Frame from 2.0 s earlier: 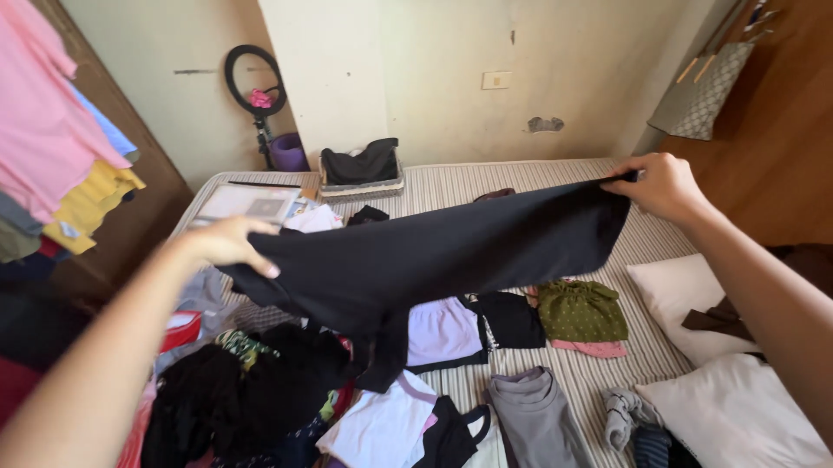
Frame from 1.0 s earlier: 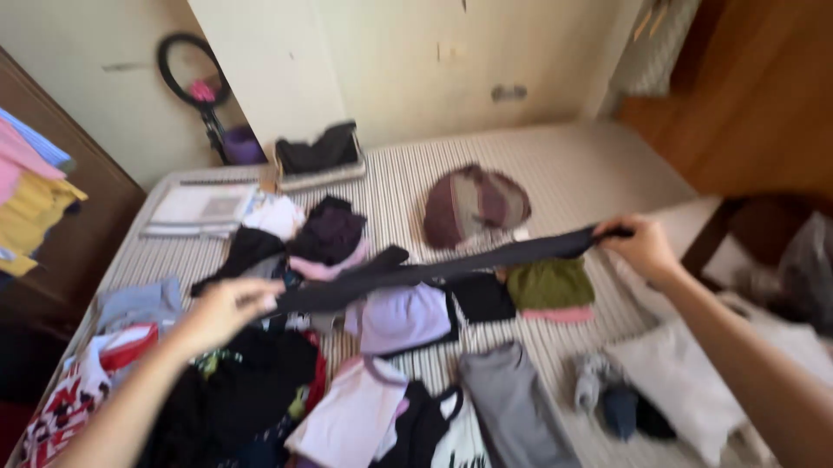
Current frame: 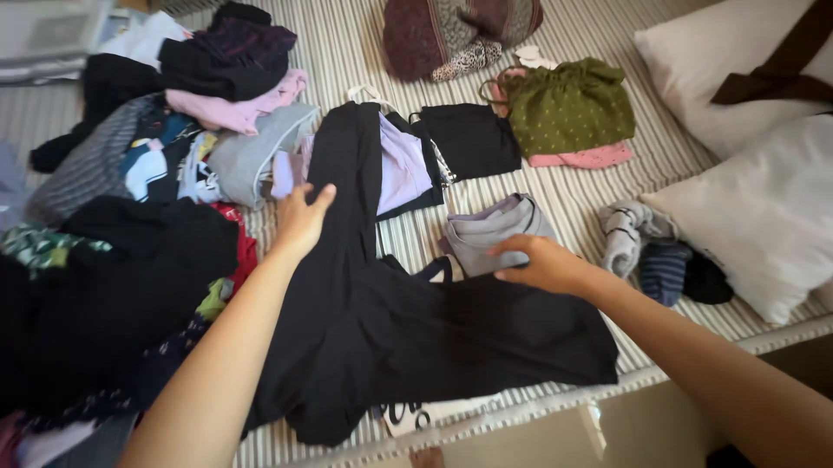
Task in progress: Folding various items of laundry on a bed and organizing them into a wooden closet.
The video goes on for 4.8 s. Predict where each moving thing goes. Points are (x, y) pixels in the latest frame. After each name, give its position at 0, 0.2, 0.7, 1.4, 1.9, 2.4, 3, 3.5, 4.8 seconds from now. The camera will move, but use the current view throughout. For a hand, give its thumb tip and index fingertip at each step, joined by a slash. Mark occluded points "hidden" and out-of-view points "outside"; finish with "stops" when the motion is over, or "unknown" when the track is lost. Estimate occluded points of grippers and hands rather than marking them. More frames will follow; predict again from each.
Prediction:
black pants: (404, 331) (411, 339) (404, 332) (431, 322) (437, 311) (448, 333) (424, 349) (423, 337) (369, 328)
left hand: (330, 192)/(311, 190) (330, 190)/(316, 204) (379, 204)/(373, 225) (389, 262)/(395, 243) (385, 327)/(379, 319) (378, 309)/(368, 289) (355, 356)/(345, 310) (308, 349)/(321, 270) (319, 288)/(331, 305)
right hand: (501, 280)/(491, 257) (464, 232)/(458, 220) (394, 173)/(393, 185) (417, 141)/(398, 151) (529, 275)/(548, 240) (516, 306)/(509, 253) (525, 351)/(516, 316) (585, 330)/(570, 294) (437, 302)/(437, 302)

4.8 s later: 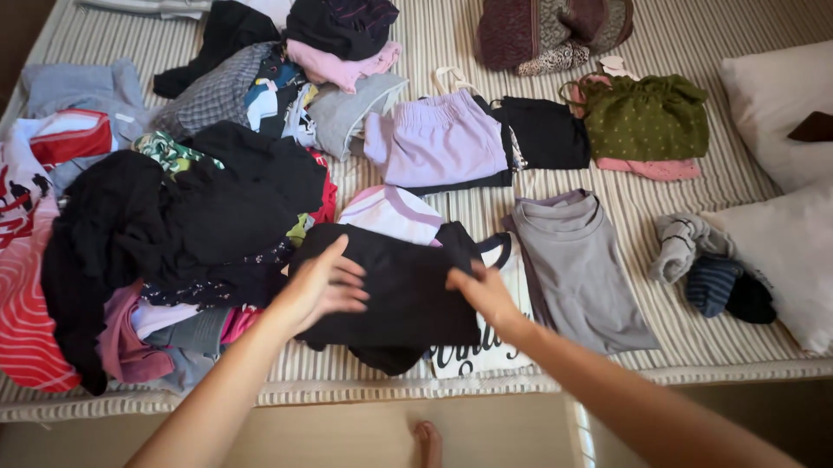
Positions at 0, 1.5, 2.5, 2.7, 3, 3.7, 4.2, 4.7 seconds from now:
black pants: (388, 289) (632, 247) (544, 187) stops
gray plaid shorts: (215, 95) (215, 95) (215, 95) (215, 95) (215, 95) (215, 95) (347, 97) (363, 152)
left hand: (346, 247)/(352, 267) (595, 242)/(609, 248) (383, 208)/(364, 189) (389, 231)/(357, 178) (395, 234)/(389, 192) (386, 200)/(372, 186) (333, 161)/(349, 165) (374, 162)/(370, 144)
right hand: (452, 281)/(451, 282) (628, 274)/(613, 279) (476, 189)/(463, 171) (456, 195)/(441, 172) (412, 197)/(394, 159) (398, 129)/(368, 107) (371, 94)/(386, 111) (418, 124)/(418, 117)

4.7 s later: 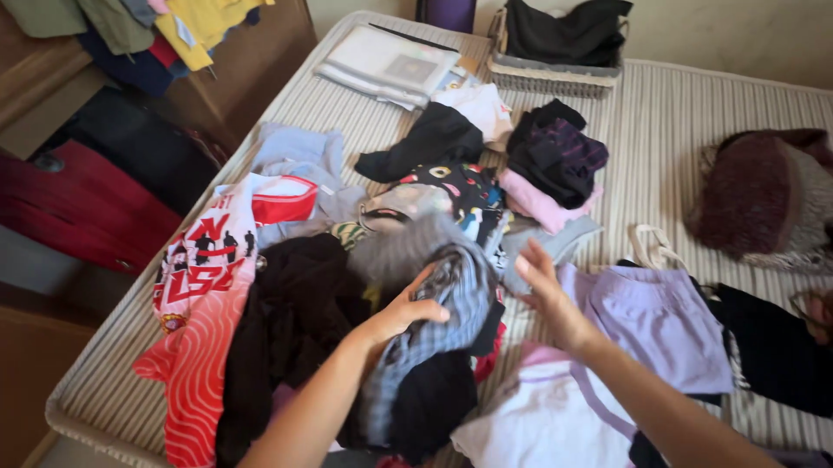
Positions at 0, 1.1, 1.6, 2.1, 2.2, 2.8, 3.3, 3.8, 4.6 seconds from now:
gray plaid shorts: (429, 292) (547, 318) (570, 259) (548, 302) (575, 298) stops
navy garment with pink stripes: (569, 147) (569, 147) (569, 147) (569, 147) (569, 147) (569, 147) (491, 182) (532, 240) (559, 297)
folded black shorts: (549, 173) (549, 173) (549, 173) (549, 173) (549, 173) (549, 173) (549, 173) (549, 173) (476, 178)
left hand: (440, 309)/(443, 268) (415, 283)/(436, 230) (423, 200)/(436, 183) (428, 306)/(439, 290) (427, 303)/(430, 300) (473, 249)/(494, 184) (477, 225)/(479, 196) (501, 256)/(507, 252) (469, 216)/(483, 192)
right hand: (515, 276)/(516, 252) (561, 307)/(544, 267) (580, 265)/(557, 242) (588, 344)/(578, 328) (572, 342)/(569, 319) (502, 374)/(512, 320) (555, 265)/(529, 263) (589, 263)/(519, 239) (602, 286)/(562, 278)

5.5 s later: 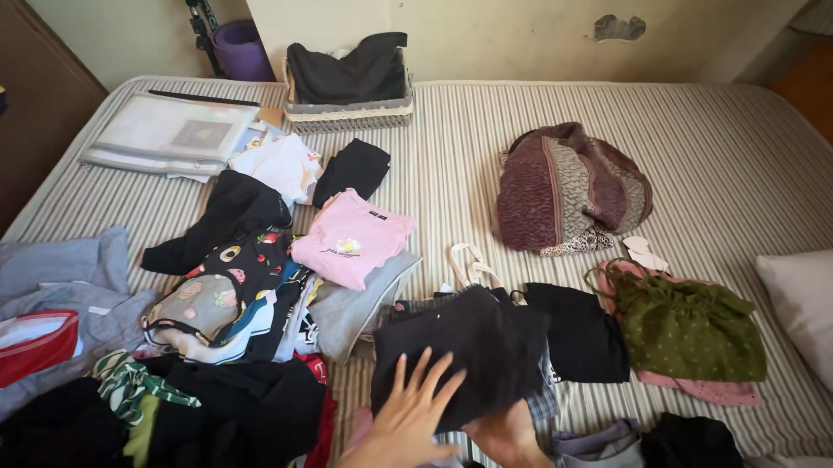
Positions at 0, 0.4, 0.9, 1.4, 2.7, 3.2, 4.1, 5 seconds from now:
navy garment with pink stripes: hidden hidden (502, 392) (492, 394) (488, 386) (488, 386) (493, 372) (471, 321)
folded black shorts: (458, 354) (464, 358) (478, 333) (463, 334) (463, 325) (470, 319) (486, 321) (530, 297)
left hand: (452, 458)/(461, 384) (457, 431)/(484, 351) (466, 408)/(492, 339) (470, 399)/(481, 323) (459, 385)/(485, 320) (460, 382)/(491, 319) (461, 354)/(479, 306) (409, 305)/(420, 293)
right hand: (503, 374)/(471, 363) (515, 373)/(487, 358) (526, 359)/(518, 359) (508, 362)/(497, 354) (503, 347)/(489, 347) (502, 350)/(493, 345) (510, 351)/(501, 338) (505, 322)/(492, 293)

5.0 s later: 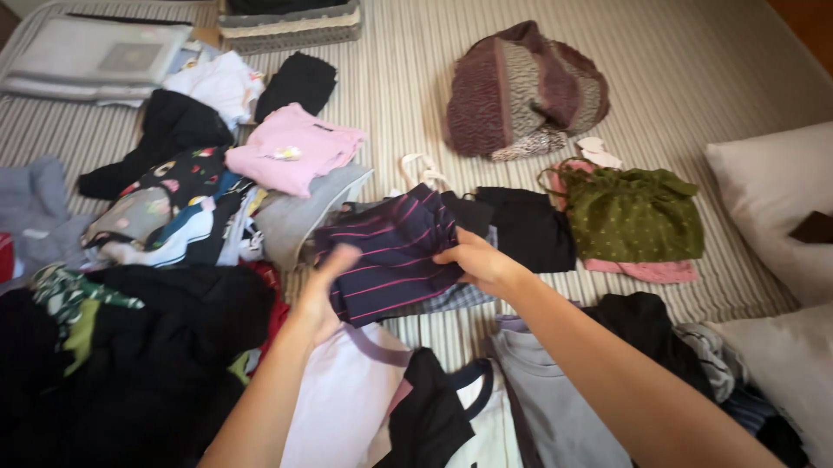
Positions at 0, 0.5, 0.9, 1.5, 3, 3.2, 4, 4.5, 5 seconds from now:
navy garment with pink stripes: (388, 256) (365, 268) (391, 281) stops
left hand: (337, 252)/(354, 240) (343, 277)/(302, 246) (379, 281)/(347, 243) (331, 346)/(301, 299) unknown
right hand: (437, 255)/(424, 229) (412, 248)/(428, 212) (382, 263)/(378, 221) (415, 311)/(407, 262) unknown

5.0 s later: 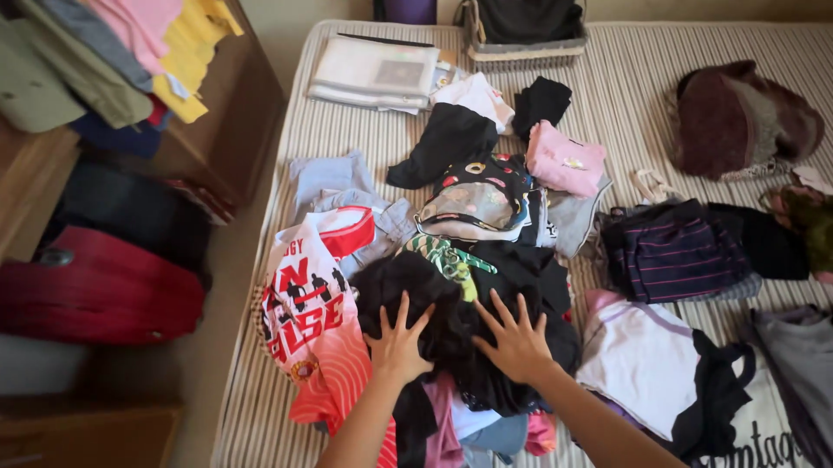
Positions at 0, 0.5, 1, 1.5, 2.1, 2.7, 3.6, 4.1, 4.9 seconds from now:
green dotted top and pink garment bundle: (811, 231) (811, 231) (811, 231) (811, 231) (811, 231) (788, 227) (750, 337) outside hidden
left hand: (433, 374)/(434, 305) (425, 370)/(431, 304) (492, 332)/(482, 280) (621, 296)/(622, 260) (705, 255)/(743, 229) (697, 266)/(702, 259) (685, 349)/(605, 294) outside unknown
right hand: (474, 340)/(477, 298) (476, 337)/(478, 297) (561, 308)/(558, 276) (703, 274)/(741, 258) (758, 238)/(802, 225) (743, 258)/(730, 253) (599, 280)/(551, 248) (144, 344)/(117, 399) unknown

